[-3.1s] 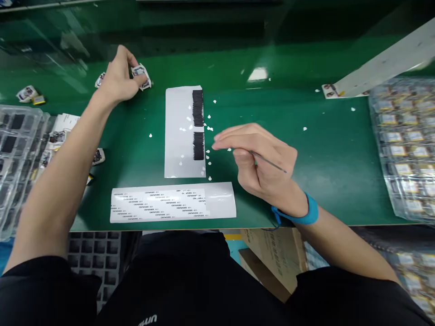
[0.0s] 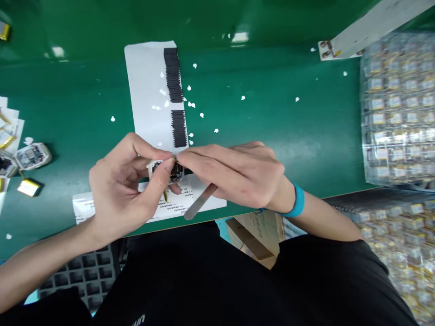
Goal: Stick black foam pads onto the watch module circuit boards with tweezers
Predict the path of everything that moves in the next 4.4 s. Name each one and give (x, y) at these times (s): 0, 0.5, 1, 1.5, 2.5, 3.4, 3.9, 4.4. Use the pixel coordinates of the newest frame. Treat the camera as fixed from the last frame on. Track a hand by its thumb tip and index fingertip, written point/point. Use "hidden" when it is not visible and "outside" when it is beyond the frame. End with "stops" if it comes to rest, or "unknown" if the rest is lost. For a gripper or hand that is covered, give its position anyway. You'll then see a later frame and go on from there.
metal tweezers: (203, 199) (198, 137) (242, 116) (210, 171) (236, 116) (233, 118) (256, 109) (222, 126)
white watch module with battery: (167, 171) (172, 171) (163, 191) (184, 186) (179, 179) (183, 177) (157, 140) (168, 156)
left hand: (187, 166)/(183, 165) (185, 171)/(180, 164) (180, 187)/(190, 188) (178, 193)/(181, 204) (188, 187)/(191, 179) (188, 188)/(197, 172) (156, 134)/(166, 130) (174, 153)/(174, 154)
right hand: (193, 163)/(181, 160) (170, 159)/(182, 159) (220, 107)/(216, 153) (196, 180)/(211, 205) (215, 111)/(206, 149) (208, 122)/(195, 152) (217, 117)/(206, 146) (194, 135)/(209, 150)

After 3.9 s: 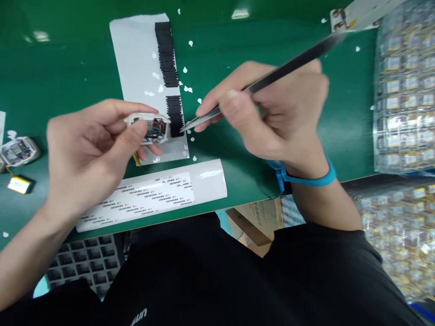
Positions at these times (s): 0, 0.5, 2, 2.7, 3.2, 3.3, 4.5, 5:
metal tweezers: (262, 83) (221, 110) (271, 75) (272, 72) (213, 166) (210, 168) (230, 172) (243, 165)
white watch module with battery: (150, 129) (164, 147) (19, 25) (90, 64) (132, 108) (137, 113) (161, 128) (153, 119)
left hand: (149, 122)/(160, 118) (170, 144)/(170, 145) (58, 51)/(58, 66) (89, 81)/(90, 68) (137, 112)/(114, 119) (140, 117)/(118, 124) (158, 132)/(153, 127) (154, 118)/(147, 101)
right hand: (215, 95)/(203, 133) (190, 121)/(207, 139) (225, 88)/(218, 134) (233, 76)/(203, 97) (182, 169)/(176, 160) (183, 174)/(178, 164) (185, 172)/(180, 168) (185, 174)/(186, 153)

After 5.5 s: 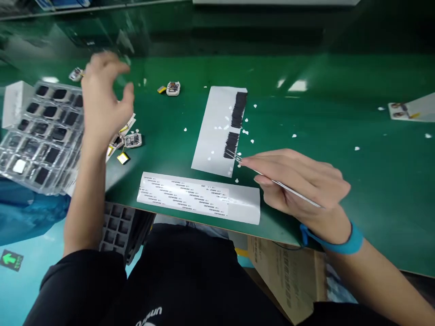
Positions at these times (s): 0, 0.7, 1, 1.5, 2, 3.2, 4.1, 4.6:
metal tweezers: (279, 184) (285, 169) (216, 201) (219, 166) (225, 181) (235, 183) (222, 188) (230, 171)
white watch module with battery: (133, 140) (172, 132) (194, 127) (202, 155) (203, 160) (205, 167) stops
right hand: (251, 173)/(241, 168) (265, 154)/(251, 148) (204, 206)/(205, 178) (205, 169)/(209, 146) (213, 162)/(211, 158) (222, 161)/(216, 156) (225, 167)/(214, 160) (215, 165)/(209, 161)

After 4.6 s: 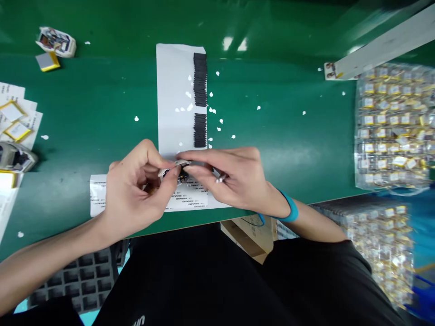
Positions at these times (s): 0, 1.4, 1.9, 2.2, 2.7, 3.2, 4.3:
metal tweezers: (207, 172) (257, 173) (254, 181) (253, 181) (254, 184) (260, 150) (271, 129)
white watch module with battery: (175, 172) (196, 188) (202, 191) (200, 186) (199, 186) (190, 166) (195, 162)
left hand: (179, 170)/(165, 178) (195, 186)/(202, 183) (197, 204)/(220, 178) (198, 200)/(217, 172) (196, 196)/(214, 170) (187, 168)/(197, 162) (189, 165)/(194, 164)
right hand: (189, 169)/(179, 163) (248, 171)/(237, 171) (239, 179)/(219, 180) (237, 177)/(220, 179) (229, 178)/(214, 182) (234, 151)/(224, 148) (251, 130)/(238, 138)

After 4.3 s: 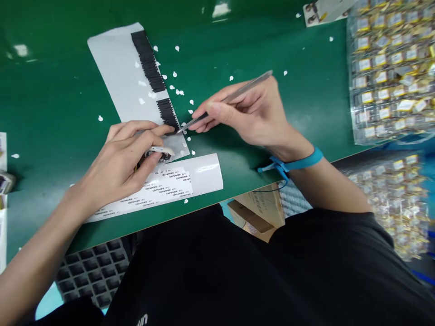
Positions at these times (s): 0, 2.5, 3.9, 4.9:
metal tweezers: (225, 101) (201, 152) (247, 125) (197, 153)
white watch module with battery: (159, 153) (72, 61) outside outside
white watch module with battery: hidden hidden (109, 122) (142, 150)
left hand: (161, 157)/(168, 156) (82, 80)/(63, 57) (140, 114)/(145, 118) (146, 137)/(163, 147)
right hand: (204, 107)/(197, 119) (175, 149)/(132, 146) (240, 128)/(183, 119) (169, 147)/(161, 138)

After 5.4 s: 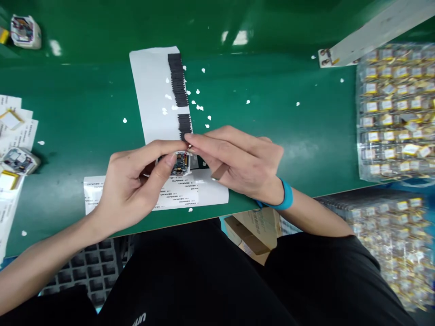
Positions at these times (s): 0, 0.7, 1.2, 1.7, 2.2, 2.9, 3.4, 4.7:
metal tweezers: (219, 172) (208, 188) (218, 180) (225, 147) (241, 170) (230, 169) (246, 156) (284, 147)
white watch module with battery: (177, 163) (176, 164) (177, 164) (181, 170) (184, 176) (184, 175) (188, 173) (182, 170)
left hand: (179, 156)/(200, 157) (182, 154)/(177, 158) (187, 161)/(175, 162) (192, 174)/(180, 168) (192, 170)/(184, 176) (193, 170)/(185, 175) (197, 190)/(212, 164) (186, 173)/(197, 154)
right hand: (204, 142)/(185, 144) (200, 160)/(185, 156) (197, 160)/(180, 157) (181, 158)/(182, 162) (230, 160)/(218, 182) (211, 174)/(209, 184) (226, 153)/(218, 164) (250, 136)/(230, 142)

